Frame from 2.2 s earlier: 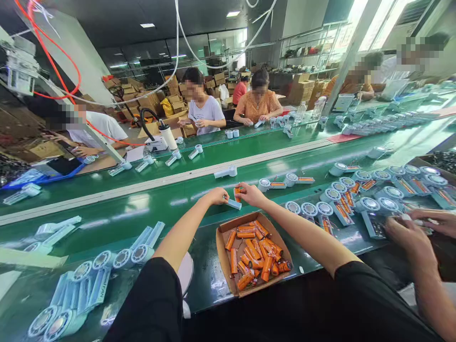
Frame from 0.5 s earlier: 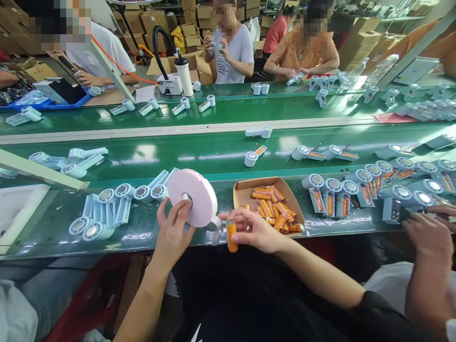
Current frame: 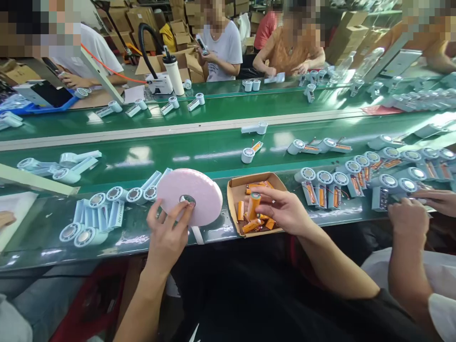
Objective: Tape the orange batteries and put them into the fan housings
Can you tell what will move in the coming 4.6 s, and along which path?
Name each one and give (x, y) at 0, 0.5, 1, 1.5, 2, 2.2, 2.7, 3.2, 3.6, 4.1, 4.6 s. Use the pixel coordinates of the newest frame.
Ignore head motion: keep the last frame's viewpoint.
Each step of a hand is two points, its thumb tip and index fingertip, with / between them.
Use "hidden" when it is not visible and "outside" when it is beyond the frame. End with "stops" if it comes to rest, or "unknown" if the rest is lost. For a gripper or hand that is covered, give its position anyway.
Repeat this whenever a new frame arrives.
white tape roll: (189, 198) (206, 200) (187, 212) (187, 213) (187, 213) (187, 213) (187, 213) (187, 213) (187, 213) (187, 213) (186, 206)
light blue fan housing: (255, 128) (255, 128) (255, 128) (255, 128) (235, 120) (234, 142) (235, 156) (240, 158) (242, 156) (243, 151) (269, 142)
orange battery: (254, 206) (247, 201) (360, 154) (329, 184) (325, 183) (319, 183) (257, 148) (249, 146) (247, 155) (259, 151) (276, 144)
left hand: (179, 220)/(193, 201) (187, 221)/(211, 206) (192, 233)/(194, 213) (257, 133)/(254, 125) (236, 142)/(240, 129) (230, 158)/(234, 151) (228, 162)/(232, 165) (236, 165)/(240, 168) (245, 159)/(243, 156) (238, 155)/(238, 151) (188, 234)/(191, 212)
right hand: (252, 212)/(244, 196) (240, 209)/(234, 191) (351, 155)/(348, 155) (330, 185)/(327, 184) (330, 187)/(325, 183) (315, 186)/(312, 177) (254, 154)/(253, 144) (245, 151)/(245, 144) (246, 163)/(243, 157) (248, 160)/(247, 161) (236, 183)/(231, 182)

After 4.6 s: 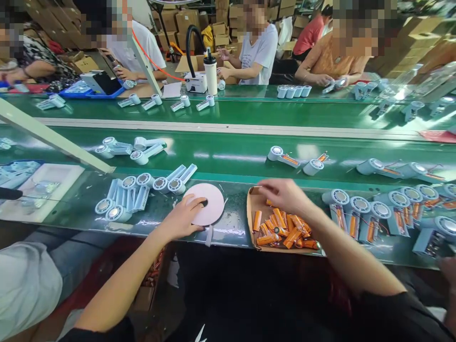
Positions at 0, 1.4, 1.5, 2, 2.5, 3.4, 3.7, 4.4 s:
white tape roll: (203, 203) (223, 209) (222, 209) (222, 219) stops
light blue fan housing: (182, 180) (182, 180) (182, 180) (182, 180) (203, 177) (252, 165) (254, 167) (259, 168)
orange battery: hidden (254, 202) (255, 204) (365, 160) (338, 215) (256, 166) (255, 168) (259, 169)
left hand: (201, 231)/(207, 210) (212, 228)/(226, 215) (210, 225)/(226, 215) (216, 241)/(223, 217) (201, 178)/(205, 181) (253, 165)/(250, 163) (256, 165)/(253, 161) (263, 163)/(258, 162)
right hand: (259, 191)/(253, 189) (256, 210)/(260, 204) (251, 215)/(254, 202) (344, 165)/(353, 161) (332, 215)/(354, 209) (255, 171)/(253, 169) (254, 172)/(253, 171) (262, 172)/(257, 171)

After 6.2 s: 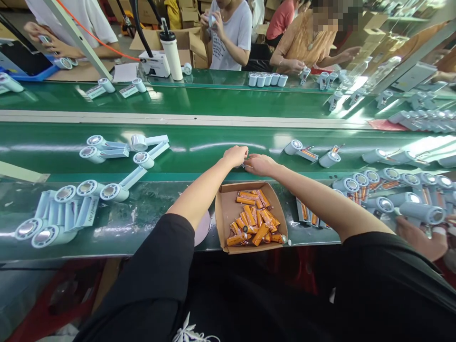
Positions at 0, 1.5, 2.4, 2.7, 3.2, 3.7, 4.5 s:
white tape roll: (199, 226) (198, 207) (196, 210) (187, 216) (174, 212) stops
light blue fan housing: (244, 162) (301, 168) stops
light blue fan housing: (150, 155) (150, 155) (150, 155) (150, 155) (175, 155) (211, 166) (218, 165)
orange battery: hidden (234, 211) (221, 236) (293, 187) (261, 227) (225, 157) (221, 164)
left hand: (244, 158)/(246, 157) (183, 232)/(195, 211) (182, 233)/(206, 224) (172, 243)/(190, 223) (189, 163)/(186, 158) (212, 166)/(210, 162) (220, 160)/(218, 156)

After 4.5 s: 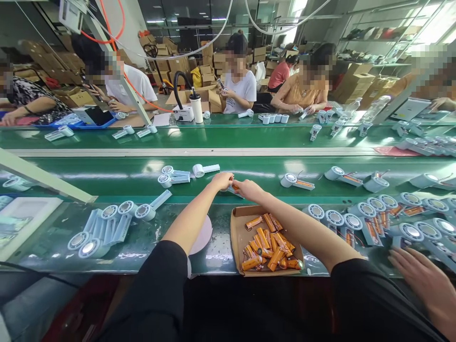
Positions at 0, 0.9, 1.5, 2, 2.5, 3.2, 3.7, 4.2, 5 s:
white tape roll: (195, 233) (195, 233) (194, 226) (202, 228) (206, 228) (200, 231) (237, 260) (188, 225) (188, 225)
light blue fan housing: (234, 188) (265, 181) stops
light blue fan housing: (205, 169) (205, 169) (205, 169) (205, 169) (205, 169) (205, 169) (205, 169) (205, 169) (247, 180)
orange battery: (236, 187) (287, 182) stops
orange battery: (254, 222) (254, 222) (250, 220) (240, 231) (238, 227) (262, 209) (291, 197) (320, 226) (280, 181)
left hand: (234, 185)/(232, 181) (211, 218)/(215, 208) (188, 249)/(194, 230) (201, 252)/(205, 231) (203, 249)/(213, 232) (214, 258)/(208, 235) (232, 277)/(234, 252) (211, 190)/(210, 182) (237, 187)/(237, 187)
right hand: (235, 192)/(233, 186) (266, 204)/(275, 216) (249, 222)/(245, 221) (239, 235)/(234, 212) (232, 236)/(229, 213) (255, 214)/(265, 201) (286, 201)/(300, 194) (316, 231)/(327, 222) (273, 186)/(277, 179)

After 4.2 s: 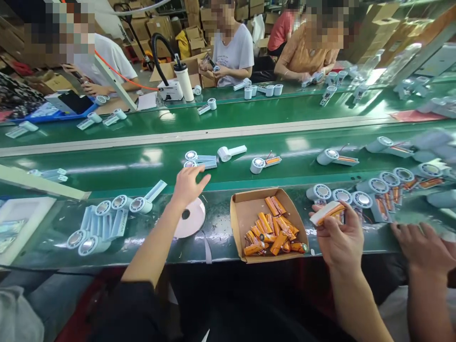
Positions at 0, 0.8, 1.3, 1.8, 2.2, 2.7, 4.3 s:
white tape roll: (187, 216) (187, 216) (187, 216) (187, 216) (186, 217) (201, 227) (196, 237)
light blue fan housing: (231, 152) (240, 169) (244, 166) (243, 163) (288, 160) stops
orange battery: (328, 214) (285, 163) (249, 162) (275, 161) (301, 160) stops
left hand: (207, 179)/(206, 169) (236, 172)/(235, 172) (244, 166)/(242, 163) (239, 166)/(239, 163) (185, 241)/(187, 220) (186, 250)/(204, 235) (192, 261)/(197, 244)
right hand: (323, 217)/(334, 206) (275, 171)/(279, 162) (278, 156)/(278, 151) unknown

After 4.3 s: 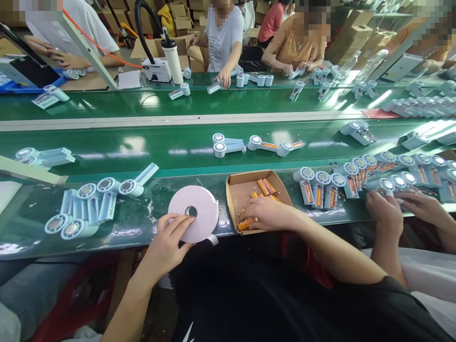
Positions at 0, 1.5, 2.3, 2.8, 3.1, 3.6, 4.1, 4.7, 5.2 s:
white tape roll: (193, 214) (203, 203) (186, 203) (186, 203) (186, 203) (186, 203) (186, 203) (188, 200) (200, 197)
light blue fan housing: (228, 148) (228, 148) (228, 148) (226, 154) (224, 156) (224, 156) (200, 144) (212, 143) (212, 143)
orange battery: (247, 223) (238, 207) (303, 164) (291, 147) (237, 141) (227, 152) (200, 135) (206, 137) (206, 137)
orange battery: hidden hidden hidden hidden hidden hidden hidden (259, 190) (248, 203)
left hand: (190, 236)/(195, 219) (198, 225)/(208, 211) (232, 165)/(233, 159) (224, 164)/(225, 159) (225, 160)/(223, 156) (230, 155)/(227, 151) (201, 150)/(198, 145) (188, 224)/(190, 205) (196, 216)/(204, 200)
right hand: (247, 225)/(241, 224) (233, 216)/(226, 192) (295, 169)/(304, 160) (284, 155)/(289, 145) (234, 150)/(231, 145) (227, 164)/(226, 159) (249, 207)/(249, 202) (267, 188)/(263, 176) (249, 198)/(241, 188)

